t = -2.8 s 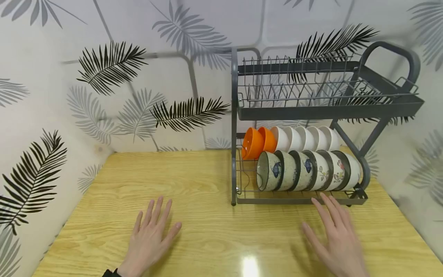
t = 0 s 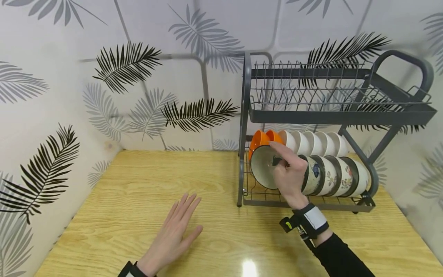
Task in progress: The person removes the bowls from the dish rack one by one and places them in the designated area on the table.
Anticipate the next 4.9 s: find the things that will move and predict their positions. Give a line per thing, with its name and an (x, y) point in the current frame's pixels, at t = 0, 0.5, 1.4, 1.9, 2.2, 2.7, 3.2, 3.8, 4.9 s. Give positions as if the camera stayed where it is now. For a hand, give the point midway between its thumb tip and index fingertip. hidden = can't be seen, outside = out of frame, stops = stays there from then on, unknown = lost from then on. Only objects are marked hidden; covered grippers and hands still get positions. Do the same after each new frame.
gray-green ceramic bowl with blue fish motif: (268, 166) (257, 183) (221, 207) (190, 184) (175, 177) (162, 174) stops
left hand: (205, 206) (223, 203) (219, 221) (195, 199) (184, 190) (175, 184) (175, 181) (178, 179) (192, 188)
right hand: (274, 149) (267, 162) (230, 185) (235, 184) (242, 190) (249, 193) (250, 193) (258, 190) (275, 162)

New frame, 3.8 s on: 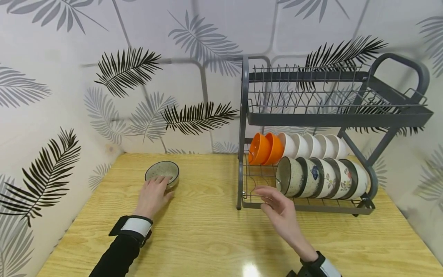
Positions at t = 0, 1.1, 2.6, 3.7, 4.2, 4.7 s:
gray-green ceramic bowl with blue fish motif: (289, 177) (290, 176) (289, 174) (276, 171) (270, 179) (259, 193)
left hand: (178, 181) (192, 191) (196, 194) (199, 194) (206, 194) (223, 204)
right hand: (257, 192) (274, 164) (273, 158) (284, 154) (279, 161) (265, 174)

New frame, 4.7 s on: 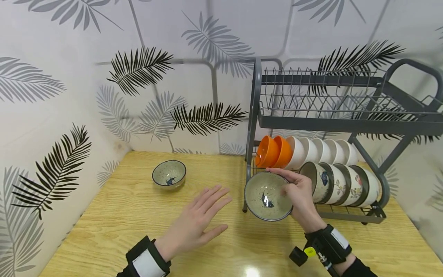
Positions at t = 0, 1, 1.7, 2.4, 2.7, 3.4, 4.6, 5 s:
gray-green ceramic bowl with blue fish motif: (269, 196) (249, 215) (245, 221) (243, 219) (234, 213) (199, 184) (169, 166) (168, 170)
left hand: (231, 205) (245, 234) (245, 238) (242, 235) (234, 228) (206, 198) (181, 177) (180, 180)
right hand: (273, 177) (251, 193) (247, 198) (245, 192) (245, 184) (251, 185) (254, 191) (254, 191)

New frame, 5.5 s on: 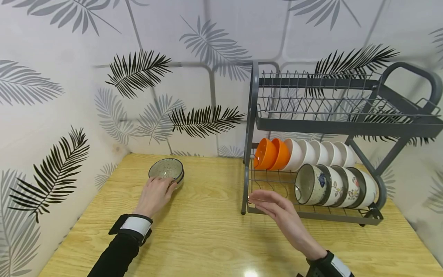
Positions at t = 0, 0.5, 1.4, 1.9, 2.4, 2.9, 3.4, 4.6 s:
gray-green ceramic bowl with blue fish motif: (311, 185) (311, 185) (311, 185) (311, 184) (310, 185) (307, 181) (299, 182) (279, 201)
left hand: (180, 181) (180, 179) (187, 185) (190, 188) (192, 188) (193, 189) (196, 190) (222, 200)
right hand: (255, 192) (264, 185) (287, 174) (295, 172) (297, 168) (294, 167) (298, 166) (280, 179)

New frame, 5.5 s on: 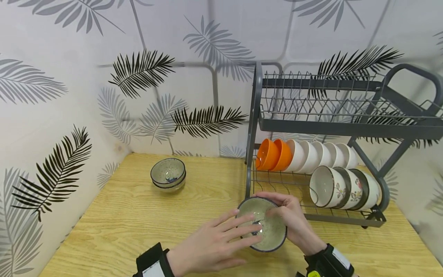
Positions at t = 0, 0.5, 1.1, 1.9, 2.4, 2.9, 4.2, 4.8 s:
gray-green ceramic bowl with blue fish motif: (262, 224) (255, 232) (253, 235) (236, 223) (215, 203) (190, 178) (167, 165) (166, 167)
left hand: (253, 240) (249, 247) (243, 250) (231, 240) (216, 220) (197, 192) (181, 174) (177, 176)
right hand: (258, 197) (251, 204) (249, 207) (250, 196) (256, 197) (261, 198) (264, 202) (264, 202)

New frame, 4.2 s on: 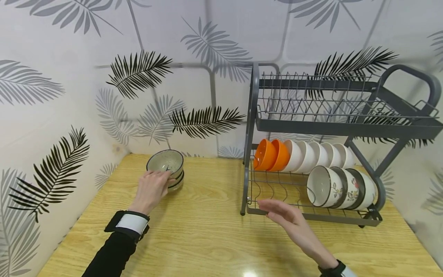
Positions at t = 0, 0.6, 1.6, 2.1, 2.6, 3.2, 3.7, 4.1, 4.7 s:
left hand: (179, 174) (175, 176) (177, 177) (178, 175) (178, 176) (180, 181) (189, 191) (192, 195) (195, 197)
right hand: (262, 201) (261, 202) (260, 202) (263, 200) (271, 199) (287, 193) (308, 180) (311, 175) (310, 171)

